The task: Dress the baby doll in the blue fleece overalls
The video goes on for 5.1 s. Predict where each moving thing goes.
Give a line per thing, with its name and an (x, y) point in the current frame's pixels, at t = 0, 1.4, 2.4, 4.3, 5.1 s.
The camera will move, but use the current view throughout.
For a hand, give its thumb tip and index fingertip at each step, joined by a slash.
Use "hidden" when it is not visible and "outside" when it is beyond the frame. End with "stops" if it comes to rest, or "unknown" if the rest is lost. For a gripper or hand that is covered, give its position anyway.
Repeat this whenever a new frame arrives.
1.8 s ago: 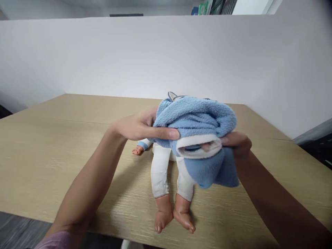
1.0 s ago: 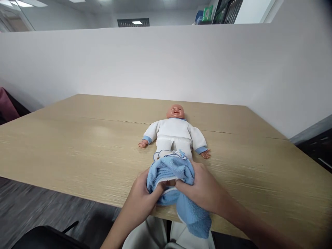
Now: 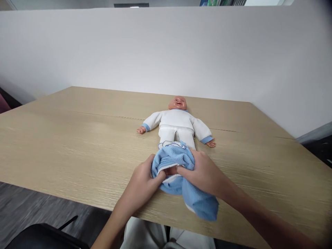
blue fleece overalls: (181, 176) (176, 164) (186, 170) (187, 159) (188, 176)
left hand: (165, 168)/(165, 165) (156, 158)/(157, 154) (188, 159)/(183, 152) (178, 170)/(189, 162) (190, 170)/(194, 161)
right hand: (175, 166)/(177, 164) (177, 167)/(175, 154) (200, 159)/(188, 154) (212, 175)/(198, 177) (194, 185)/(192, 176)

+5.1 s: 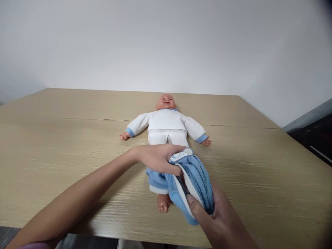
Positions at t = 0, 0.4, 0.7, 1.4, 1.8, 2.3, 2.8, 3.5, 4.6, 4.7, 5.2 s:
blue fleece overalls: (182, 182) (181, 185) (180, 186) (181, 184) (179, 182) (178, 174) (171, 170) (168, 166) (166, 162) (165, 161) (164, 154)
left hand: (182, 176)/(188, 164) (176, 189)/(177, 165) (173, 190)/(180, 165) (174, 187)/(182, 162) (175, 187)/(183, 162) (174, 181)/(177, 172) (161, 169)/(155, 158) (149, 154)/(155, 147) (146, 139)/(149, 138) (146, 138)/(148, 138) (149, 129)/(151, 128)
right hand: (189, 192)/(186, 180) (193, 195)/(192, 180) (195, 201)/(194, 195) (193, 193)/(191, 179) (187, 194)/(188, 179) (195, 186)/(193, 168) (188, 152)/(189, 155) (182, 143)/(181, 143) (184, 142)/(183, 144) (184, 142)/(184, 144) (175, 132)/(178, 133)

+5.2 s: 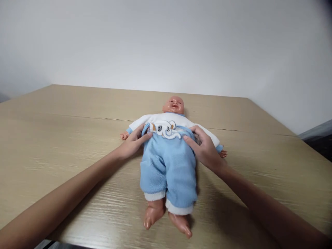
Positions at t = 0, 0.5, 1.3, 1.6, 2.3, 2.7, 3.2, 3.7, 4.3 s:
left hand: (154, 133)/(155, 130) (157, 134)/(159, 134) (151, 143)/(150, 142) (151, 140)/(156, 136) (153, 139)/(157, 131) (150, 132)/(152, 132) (152, 133)/(150, 137) (152, 129)/(151, 131) (153, 129)/(152, 131)

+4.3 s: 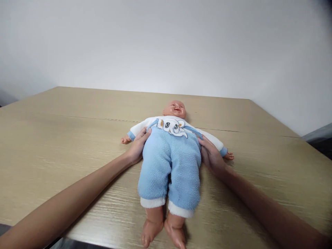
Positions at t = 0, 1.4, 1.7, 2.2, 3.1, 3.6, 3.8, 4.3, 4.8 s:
left hand: (155, 129)/(154, 131) (151, 129)/(155, 136) (151, 129)/(155, 133) (147, 127)/(149, 131) (147, 125)/(146, 128) (146, 126)/(145, 127) (145, 127)/(145, 127) (145, 131)/(147, 131) (135, 131)/(137, 128)
right hand: (196, 137)/(192, 136) (194, 143)/(188, 144) (194, 141)/(189, 138) (196, 142)/(196, 143) (187, 123)/(185, 130) (160, 110)/(161, 113) unknown

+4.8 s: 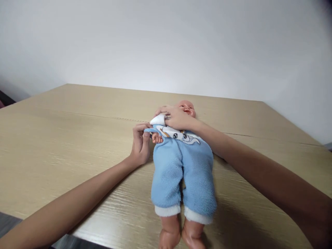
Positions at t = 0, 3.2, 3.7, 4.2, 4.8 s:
blue fleece overalls: (183, 168) (180, 161) stops
left hand: (146, 133)/(148, 130) (166, 122)/(164, 125) (170, 126)/(165, 123) (170, 126)/(166, 121) (168, 127)/(162, 123)
right hand: (164, 121)/(155, 119) (178, 117)/(180, 119) (177, 118)/(177, 120) (175, 119)/(177, 120) (177, 127)/(178, 123)

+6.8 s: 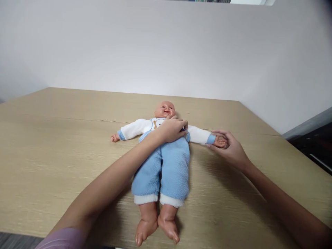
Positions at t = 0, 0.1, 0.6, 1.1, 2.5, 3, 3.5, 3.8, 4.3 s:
left hand: (187, 132)/(185, 130) (190, 132)/(188, 130) (193, 135)/(193, 133) (193, 128)/(190, 128) (181, 123)/(178, 124) (175, 120)/(175, 116) (176, 124)/(177, 119) (177, 123)/(177, 120) (174, 121)/(175, 120)
right hand: (206, 145)/(212, 133) (207, 139)/(213, 128) (185, 131)/(191, 123) (187, 133)/(182, 130) (188, 126)/(190, 131) unknown

